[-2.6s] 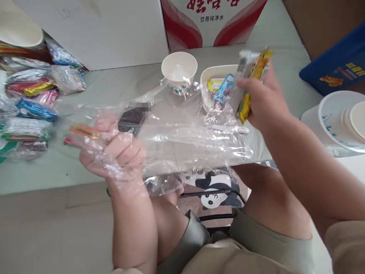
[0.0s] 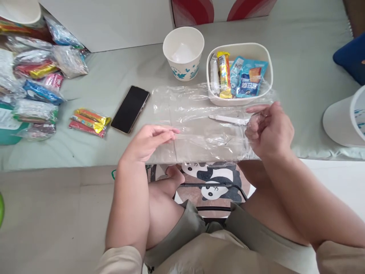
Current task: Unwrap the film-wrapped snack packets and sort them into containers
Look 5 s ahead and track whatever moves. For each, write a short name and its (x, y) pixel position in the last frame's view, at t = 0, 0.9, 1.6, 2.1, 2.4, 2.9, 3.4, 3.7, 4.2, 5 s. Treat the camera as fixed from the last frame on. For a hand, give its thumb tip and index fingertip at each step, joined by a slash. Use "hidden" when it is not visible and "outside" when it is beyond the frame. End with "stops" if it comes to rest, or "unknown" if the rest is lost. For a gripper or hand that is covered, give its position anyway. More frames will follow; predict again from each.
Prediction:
clear plastic film: (205, 126) (197, 128) (191, 127) (197, 128) (198, 130) (194, 136) (190, 130) (189, 128) (192, 134) (186, 145)
left hand: (177, 131)/(172, 138) (104, 126)/(118, 104) (143, 109)/(143, 103) (159, 117)/(156, 107) (160, 116)/(159, 115) (151, 115)/(156, 127) (152, 112)/(151, 123) (148, 118)/(152, 126) (161, 119)/(154, 106) (135, 104)/(131, 113)
right hand: (272, 92)/(252, 111) (320, 126)/(319, 87) (237, 117)/(246, 99) (247, 112)/(250, 114) (241, 117)/(245, 117) (236, 132)/(235, 119) (225, 134)/(231, 110) (224, 127)/(227, 111) (222, 126)/(218, 116) (198, 132)/(205, 135)

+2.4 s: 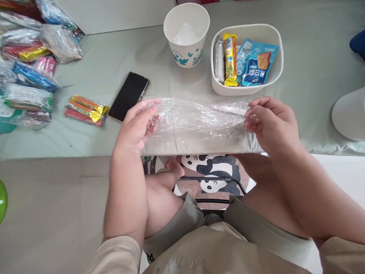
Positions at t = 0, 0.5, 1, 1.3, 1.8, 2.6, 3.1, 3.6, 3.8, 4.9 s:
clear plastic film: (200, 120) (195, 127) (192, 120) (190, 118) (193, 124) (188, 135) (193, 110) (191, 122) (189, 123) (228, 120)
left hand: (160, 104)/(159, 103) (151, 103)/(155, 116) (152, 100)/(150, 111) (147, 107)/(151, 115) (162, 109)/(154, 94) (133, 89)/(129, 99) (193, 109)/(192, 112) (188, 106)/(179, 118) (177, 102)/(166, 116) unknown
right hand: (247, 107)/(250, 107) (241, 122)/(240, 109) (228, 125)/(236, 99) (227, 119)/(231, 102) (226, 117)/(222, 106) (200, 122)/(208, 125) (203, 121)/(214, 116) (205, 120)/(209, 109) (210, 115)/(213, 99) (241, 143)/(266, 102)

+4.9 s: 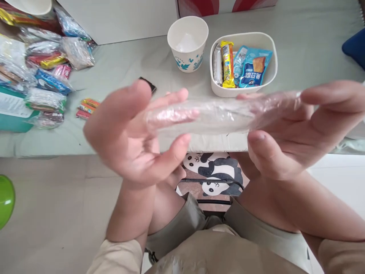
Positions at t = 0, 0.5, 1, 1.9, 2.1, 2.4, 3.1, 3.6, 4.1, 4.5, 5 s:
clear plastic film: (222, 116) (197, 122) (200, 116) (208, 104) (205, 107) (200, 111) (207, 110) (207, 107) (204, 112) stops
right hand: (235, 137)/(254, 98) (210, 110)/(205, 106) (207, 108)/(214, 111) (215, 109)/(222, 110) (214, 110)/(220, 113) (208, 112)/(213, 116) (215, 108)/(220, 113) (217, 107)/(222, 110) (213, 112)/(218, 113) (212, 112)/(217, 115) (213, 113)/(215, 116)

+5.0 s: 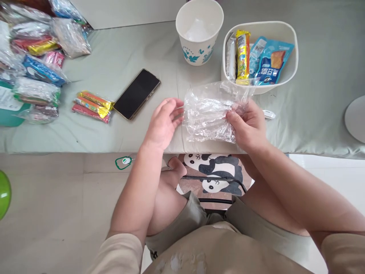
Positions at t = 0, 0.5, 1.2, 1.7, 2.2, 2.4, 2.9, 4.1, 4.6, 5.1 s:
clear plastic film: (214, 113) (211, 116) (212, 125) (213, 137) (217, 130) (213, 127) (218, 121) hidden hidden hidden
yellow and brown snack bars: (93, 107) (93, 107) (93, 107) (93, 107) (93, 107) (93, 107) (93, 107) (93, 107) (86, 113) (156, 103)
clear plastic film: (93, 107) (93, 107) (93, 107) (93, 107) (93, 107) (93, 107) (93, 107) (93, 107) (86, 113) (157, 99)
left hand: (180, 97)/(177, 106) (198, 117)/(191, 108) (188, 107)/(186, 116) (201, 131)/(204, 105) (219, 134)/(227, 119) (209, 127)/(219, 111) (218, 122)/(212, 106) (142, 98)/(148, 102) (15, 136)/(5, 140) (156, 103)/(164, 104)
right hand: (226, 112)/(227, 115) (219, 116)/(222, 115) (233, 109)/(230, 121) (220, 135)/(220, 127) (213, 136)/(214, 139) (216, 132)/(211, 131) (224, 114)/(227, 119) unknown

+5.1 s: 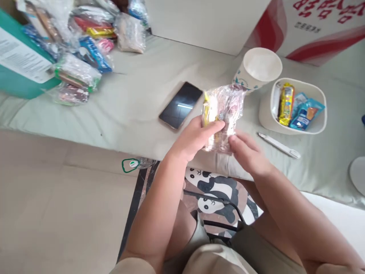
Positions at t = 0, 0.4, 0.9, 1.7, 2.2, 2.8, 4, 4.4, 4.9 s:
yellow and brown snack bars: (220, 120) (241, 123) (254, 134) (227, 115) (251, 137) (249, 137) (233, 137) (251, 153) (256, 156)
clear plastic film: (222, 118) (241, 123) (254, 134) (226, 115) (253, 135) (249, 135) (227, 154) (241, 171) (253, 154)
white utility knife: (279, 145) (267, 141) (271, 141) (257, 138) (268, 141) (291, 147) stops
left hand: (231, 123)/(227, 123) (255, 120)/(246, 115) (264, 129)/(254, 124) (228, 108)/(235, 107) (259, 134)/(254, 130) (246, 126)/(249, 119) (234, 123)/(240, 121) (269, 164)/(251, 127) (267, 167)/(256, 139)
right hand: (230, 136)/(214, 139) (278, 146)/(278, 140) (285, 151)/(275, 155) (262, 145)/(263, 146) (251, 153)/(245, 153) (262, 162)/(261, 156) (268, 169)/(269, 170) (277, 152)/(274, 156) (300, 135)/(298, 140)

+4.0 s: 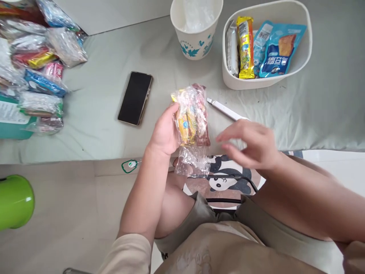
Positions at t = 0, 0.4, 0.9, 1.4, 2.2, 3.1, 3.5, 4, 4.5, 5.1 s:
yellow and brown snack bars: (192, 116) (206, 130) (212, 132) (224, 132) (202, 107) (199, 114) (201, 115) (197, 122) (195, 124) (194, 116)
clear plastic film: (192, 137) (197, 153) (215, 129) (233, 125) (212, 113) (207, 107) (209, 104) (211, 121) (212, 110) (192, 114)
left hand: (179, 102)/(194, 97) (211, 140)/(205, 100) (211, 143)/(213, 111) (229, 129)/(224, 102) (204, 103)/(184, 80) (196, 108)/(186, 87) (199, 128)/(190, 114) (160, 142)/(165, 135) (180, 112)/(178, 116) (140, 106)/(144, 111)
right hand: (220, 144)/(219, 145) (231, 121)/(226, 126) (264, 88)/(266, 94) (239, 97)/(237, 115) (259, 89)/(254, 92) (228, 125)/(221, 106) (233, 132)/(217, 117) (248, 132)/(229, 130) (198, 128)/(189, 112) (193, 134)/(188, 114)

